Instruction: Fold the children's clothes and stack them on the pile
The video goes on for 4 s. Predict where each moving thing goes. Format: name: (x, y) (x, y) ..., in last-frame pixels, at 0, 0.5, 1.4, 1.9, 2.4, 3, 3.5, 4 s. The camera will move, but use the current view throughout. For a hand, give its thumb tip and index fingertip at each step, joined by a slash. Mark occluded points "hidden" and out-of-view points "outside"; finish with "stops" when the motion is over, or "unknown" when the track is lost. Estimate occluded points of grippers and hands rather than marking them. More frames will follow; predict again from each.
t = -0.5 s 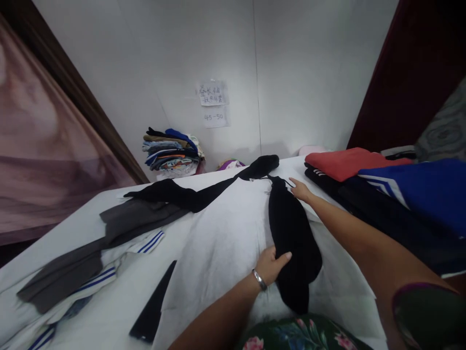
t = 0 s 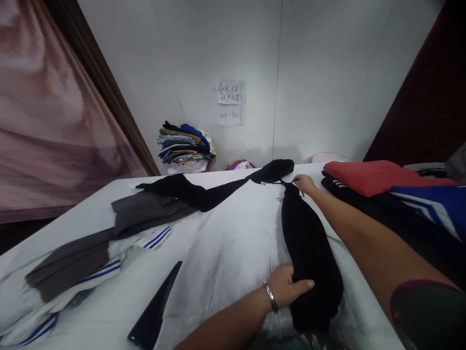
white hoodie with black sleeves and hood: (255, 248) (253, 252) (282, 260) (256, 251) (254, 249) (251, 246) (246, 247) (252, 246)
right hand: (291, 184)/(288, 181) (295, 194)/(293, 190) (365, 291)/(358, 260) (269, 282)/(261, 256) (276, 255)/(268, 244) (286, 200)/(283, 201) (285, 190)/(283, 192) (284, 184)/(284, 184)

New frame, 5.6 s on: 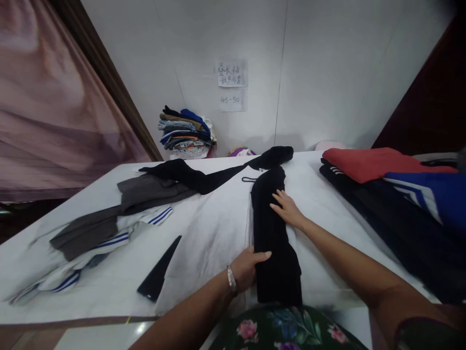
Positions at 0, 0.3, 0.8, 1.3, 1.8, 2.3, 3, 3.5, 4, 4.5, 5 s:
left hand: (275, 256)/(276, 251) (266, 261)/(262, 258) (281, 256)/(275, 234) (281, 260)/(276, 236) (282, 259)/(277, 236) (283, 257)/(276, 235) (304, 300)/(290, 259) (250, 248)/(249, 234) (179, 188)/(178, 186) (162, 171)/(164, 175) unknown
right hand: (270, 206)/(271, 196) (261, 223)/(263, 210) (277, 188)/(279, 179) (262, 181)/(265, 174) (262, 184)/(263, 179) (272, 185)/(274, 180) (292, 259)/(285, 257) (291, 259)/(288, 232) (267, 277)/(259, 254) (277, 275)/(265, 252) (268, 278)/(259, 255)

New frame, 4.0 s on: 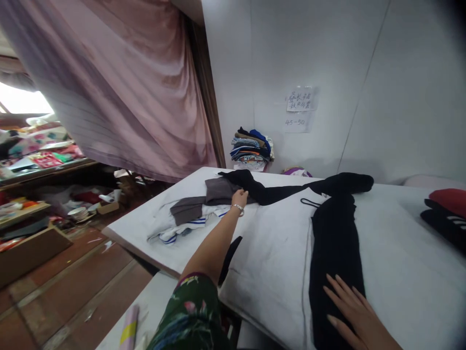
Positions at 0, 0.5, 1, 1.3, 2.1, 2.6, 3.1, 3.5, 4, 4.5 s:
white hoodie with black sleeves and hood: (300, 248) (302, 240) (302, 240) (302, 241) (310, 254) (309, 254) (311, 249) (324, 255) (324, 254) (318, 262)
left hand: (247, 192)/(246, 190) (235, 175)/(234, 179) unknown
right hand: (331, 320)/(321, 287) (346, 326)/(329, 289) (333, 322)/(323, 288) (339, 259)/(332, 241) (324, 255)/(318, 248) (341, 195)/(337, 182) (364, 125)/(354, 121) (421, 113)/(393, 121) (353, 189)/(328, 179) (288, 246)/(276, 231)

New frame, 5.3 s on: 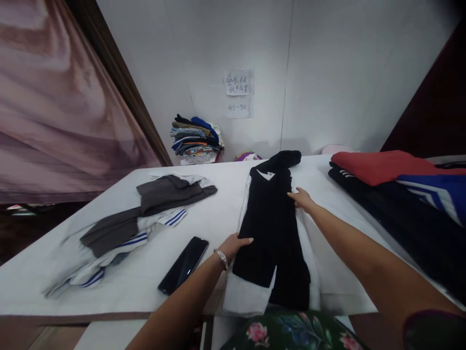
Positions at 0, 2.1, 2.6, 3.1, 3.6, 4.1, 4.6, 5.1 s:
white hoodie with black sleeves and hood: (271, 231) (261, 222) (298, 224) (290, 221) stops
left hand: (255, 240)/(254, 238) (209, 208)/(213, 201) (235, 204)/(237, 199) (206, 208)/(205, 210) (208, 227)/(201, 215) (204, 231)/(200, 215) (203, 222)/(203, 215) (205, 226)/(210, 225)
right hand: (287, 192)/(294, 187) (362, 207)/(358, 206) unknown

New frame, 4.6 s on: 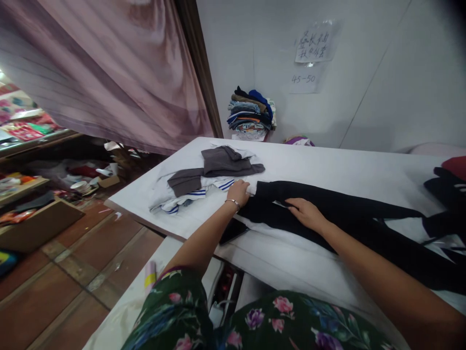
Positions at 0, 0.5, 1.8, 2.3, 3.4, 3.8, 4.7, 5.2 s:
white hoodie with black sleeves and hood: (346, 222) (346, 223) (340, 220) (327, 217) (330, 216) (325, 218) (322, 221) (318, 220)
left hand: (250, 194)/(249, 188) (251, 197)/(255, 198) (255, 200)/(266, 195) (260, 199)/(267, 196) (315, 220)/(328, 211) (313, 222)/(323, 221) (304, 189)/(299, 193) (302, 184)/(298, 185)
right hand: (290, 206)/(284, 201) (307, 179)/(301, 176) (301, 226)/(292, 213) (364, 240)/(356, 225) (368, 228)/(359, 223) (378, 199)/(372, 197) (388, 208)/(389, 216) (381, 205)/(382, 206)

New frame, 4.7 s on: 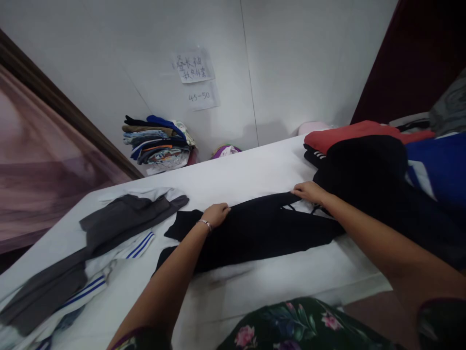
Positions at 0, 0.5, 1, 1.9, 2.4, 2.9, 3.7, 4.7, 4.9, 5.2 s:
white hoodie with black sleeves and hood: (258, 228) (257, 227) (257, 225) (255, 221) (256, 221) (258, 220) (268, 226) (269, 222) (270, 221) (266, 224)
left hand: (230, 208)/(229, 213) (229, 202)/(226, 204) (233, 201)/(230, 194) (259, 242)/(257, 223) unknown
right hand: (292, 192)/(296, 196) (288, 190)/(290, 190) (288, 182)/(288, 180) (324, 214)/(318, 213) (303, 228)/(295, 213) (288, 239)/(281, 220) (262, 241)/(255, 227) (262, 236)/(255, 225) (262, 233)/(256, 225) (263, 231)/(257, 226)

